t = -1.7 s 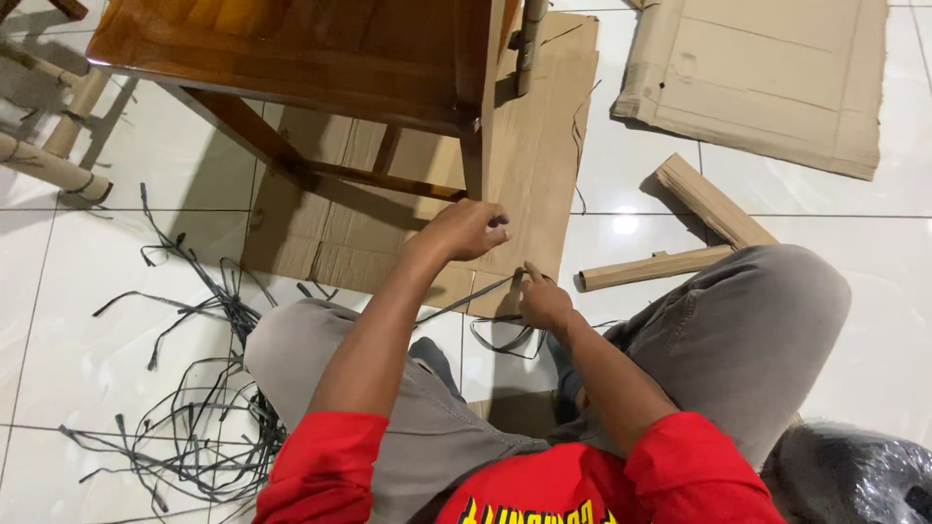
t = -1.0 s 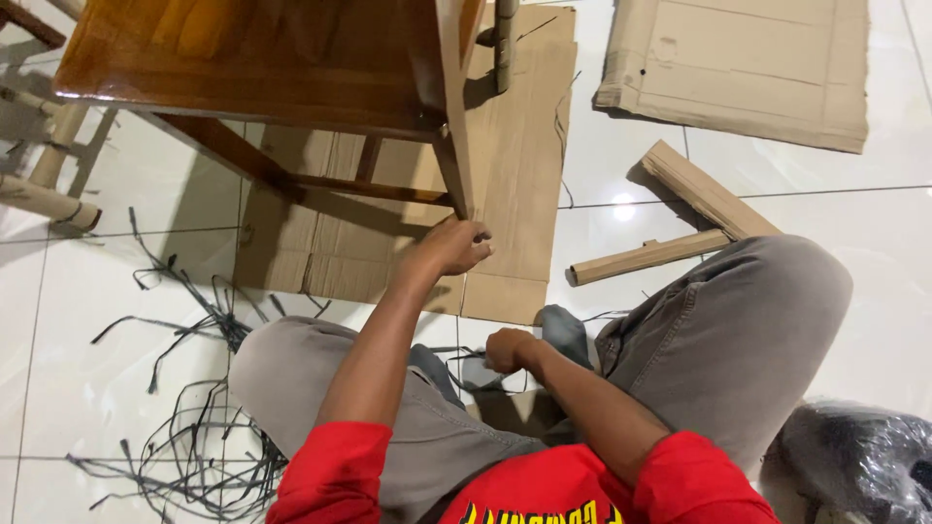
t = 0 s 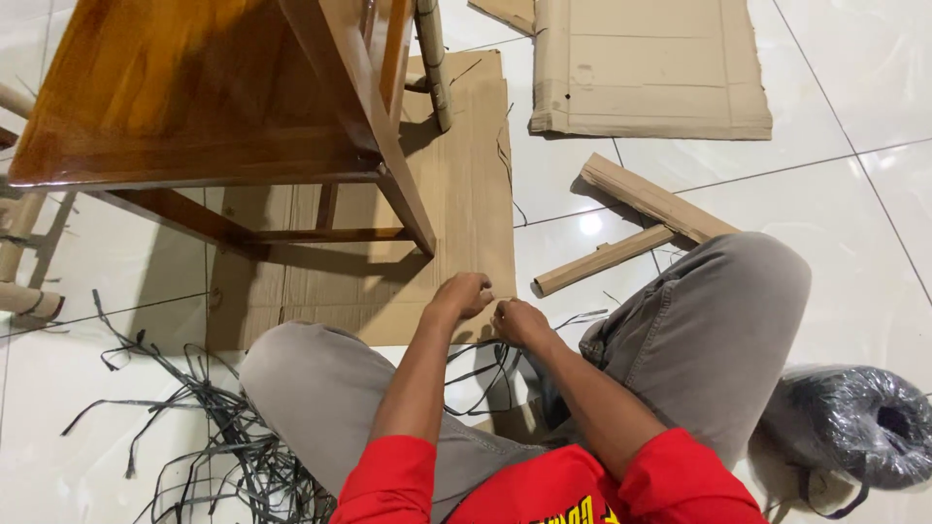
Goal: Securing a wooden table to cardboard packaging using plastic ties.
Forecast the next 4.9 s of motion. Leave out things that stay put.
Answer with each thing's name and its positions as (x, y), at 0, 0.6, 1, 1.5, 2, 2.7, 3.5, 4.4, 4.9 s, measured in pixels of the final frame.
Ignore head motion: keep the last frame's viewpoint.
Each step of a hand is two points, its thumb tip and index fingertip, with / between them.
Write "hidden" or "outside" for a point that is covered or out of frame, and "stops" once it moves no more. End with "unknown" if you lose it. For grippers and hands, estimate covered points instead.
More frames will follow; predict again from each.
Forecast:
wide folded cardboard strip: (658, 202) (658, 202) (658, 202) (658, 202) (658, 202) (658, 202) (658, 202) (646, 178) (626, 166)
narrow folded cardboard strip: (603, 259) (603, 259) (603, 259) (603, 259) (603, 259) (603, 259) (581, 201) (584, 186) (550, 233)
left hand: (490, 294)/(488, 288) (472, 303)/(477, 298) (474, 307)/(475, 304) (487, 301)/(485, 295) (493, 294)/(492, 292) (503, 303)/(499, 300) (518, 266)/(517, 264) (516, 232)/(515, 231) (488, 239)/(489, 240)
right hand: (497, 319)/(500, 320) (462, 334)/(467, 332) (496, 322)/(506, 315) (506, 311)/(509, 319) (500, 314)/(505, 321) (508, 319)/(513, 330) (580, 251)/(596, 238) (655, 231)/(662, 220) (630, 215)/(639, 198)

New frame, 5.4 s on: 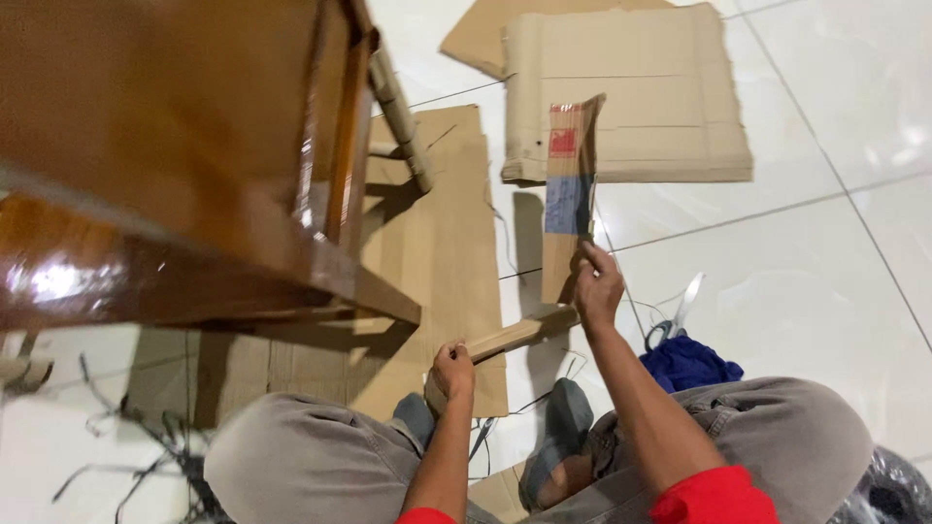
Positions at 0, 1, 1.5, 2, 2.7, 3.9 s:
wide folded cardboard strip: (569, 196) (424, 295) (418, 314) (381, 303) (392, 296) (387, 300)
narrow folded cardboard strip: (513, 336) (426, 367) stops
left hand: (457, 345)/(462, 342) (474, 318)/(445, 311) (438, 326)/(422, 308) (403, 319)/(409, 329) (378, 267)/(385, 261) (401, 272)/(394, 277)
right hand: (584, 261)/(584, 244) (492, 362)/(485, 344) (437, 330)/(454, 283) (397, 305)/(395, 253) (399, 315)/(406, 274) (402, 314)/(416, 277)

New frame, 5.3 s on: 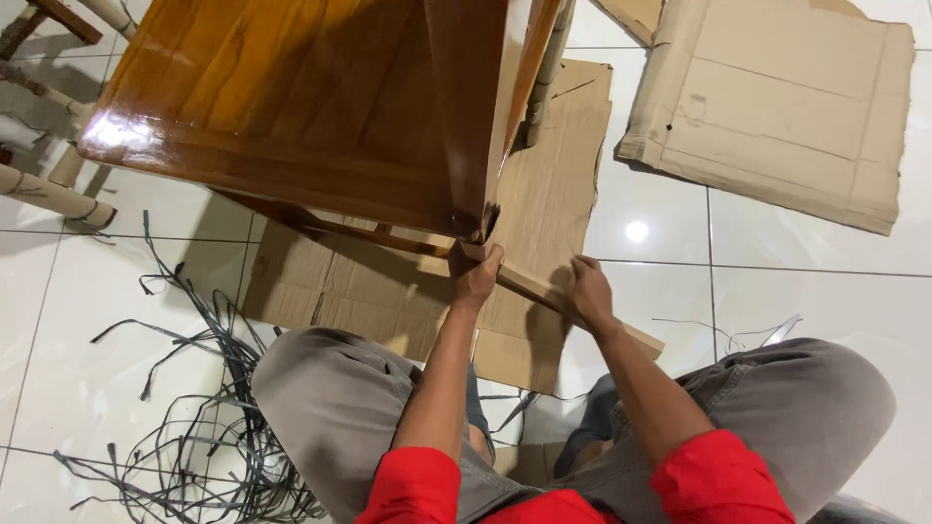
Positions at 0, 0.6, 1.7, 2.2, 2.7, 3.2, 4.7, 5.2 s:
short thin black plastic tie: (585, 258) (512, 302) (501, 294) (505, 261) (498, 244) (494, 295) (500, 304) (496, 293)
left hand: (501, 245)/(495, 258) (501, 245)/(495, 257) (504, 250)/(499, 261) (506, 241)/(497, 255) (504, 237)/(496, 231) (482, 220)/(473, 207) (459, 249)/(454, 242) (458, 258)/(455, 250)
right hand: (568, 281)/(571, 261) (520, 334)/(519, 320) (513, 311)/(507, 305) (515, 240)/(511, 220) (487, 263)/(513, 200) (470, 253)/(487, 185) (462, 252)/(474, 213) (482, 256)/(499, 201)

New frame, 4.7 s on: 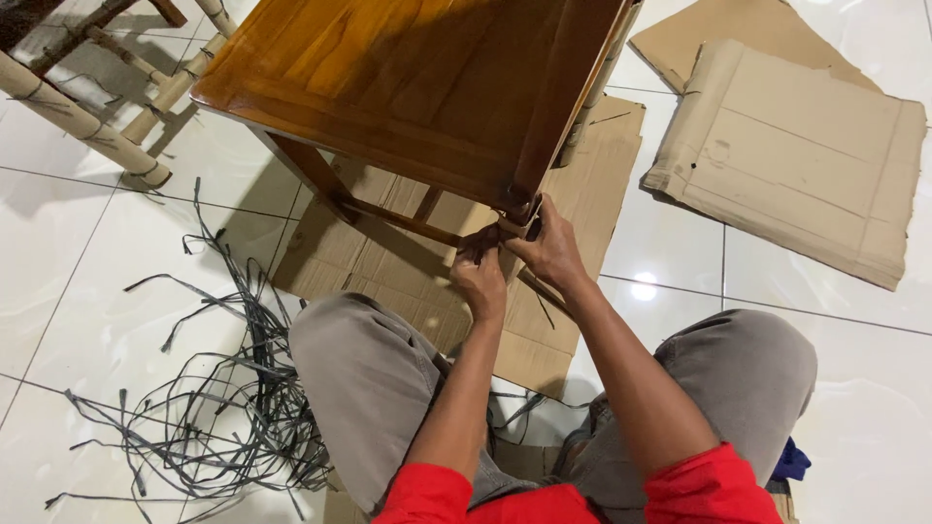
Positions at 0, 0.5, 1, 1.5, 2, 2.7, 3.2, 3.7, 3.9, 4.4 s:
short thin black plastic tie: (534, 288) (530, 278) (525, 245) (523, 242) (525, 249) (523, 263) (522, 256) (522, 255) (522, 257) (517, 252)
left hand: (496, 238)/(492, 232) (493, 248)/(489, 241) (502, 244)/(498, 242) (528, 243)/(519, 250) (526, 251)/(522, 250) (523, 266)/(524, 269) (523, 272)/(522, 268) (530, 275)/(518, 263) (532, 275)/(529, 273) (505, 265)/(508, 260)
right hand: (502, 238)/(517, 204) (521, 244)/(541, 195) (544, 233)/(543, 232) (535, 232)/(530, 231) (532, 260)/(528, 258) (523, 293)/(519, 296) (531, 241)/(534, 240) (524, 246)/(524, 252) (528, 246)/(525, 251) (534, 261)/(526, 256)

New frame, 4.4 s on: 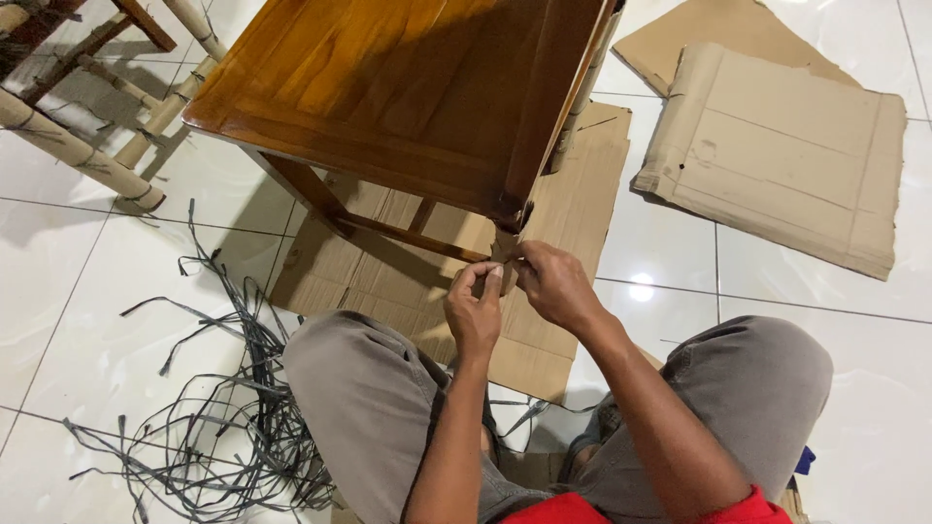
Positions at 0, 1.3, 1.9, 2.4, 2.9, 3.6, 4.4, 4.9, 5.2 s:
short thin black plastic tie: (505, 261) (505, 253) (505, 251) (513, 261) (508, 243) stops
left hand: (495, 273)/(498, 269) (467, 245)/(505, 249) (489, 252)/(503, 253) (506, 271)/(507, 261) (486, 252)/(483, 252) (490, 260)/(495, 256) (501, 257)/(507, 261) (480, 251)/(481, 247) (487, 255)/(492, 257)
right hand: (523, 269)/(515, 264) (525, 265)/(524, 259) (525, 261)/(521, 255) (528, 270)/(521, 263) (538, 247)/(538, 242) (534, 238)/(536, 236) (531, 238)/(527, 233) (532, 244)/(526, 237) (526, 249)/(522, 243)

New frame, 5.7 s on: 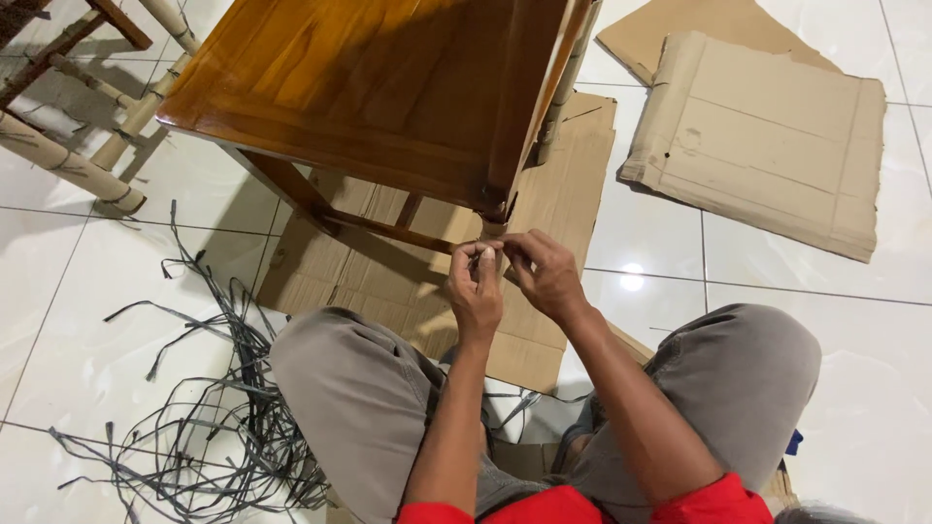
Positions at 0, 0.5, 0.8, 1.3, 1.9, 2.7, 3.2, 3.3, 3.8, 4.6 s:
short thin black plastic tie: (497, 243) (505, 234) stops
left hand: (487, 248)/(494, 250) (499, 247)/(498, 237) (501, 243)/(507, 232) (501, 239)/(504, 234) (502, 241)/(503, 236) (503, 245)/(502, 243) (502, 243)/(500, 241) (500, 243)/(500, 239) (499, 243)/(501, 238) (495, 246)/(489, 240)
right hand: (510, 250)/(498, 243) (512, 242)/(509, 238) (513, 242)/(510, 239) (515, 239)/(519, 236) (517, 242)/(513, 241) (513, 247)/(508, 242) (514, 244)/(510, 239) (513, 243)/(510, 239) (512, 241)/(510, 238) (528, 236)/(529, 233)

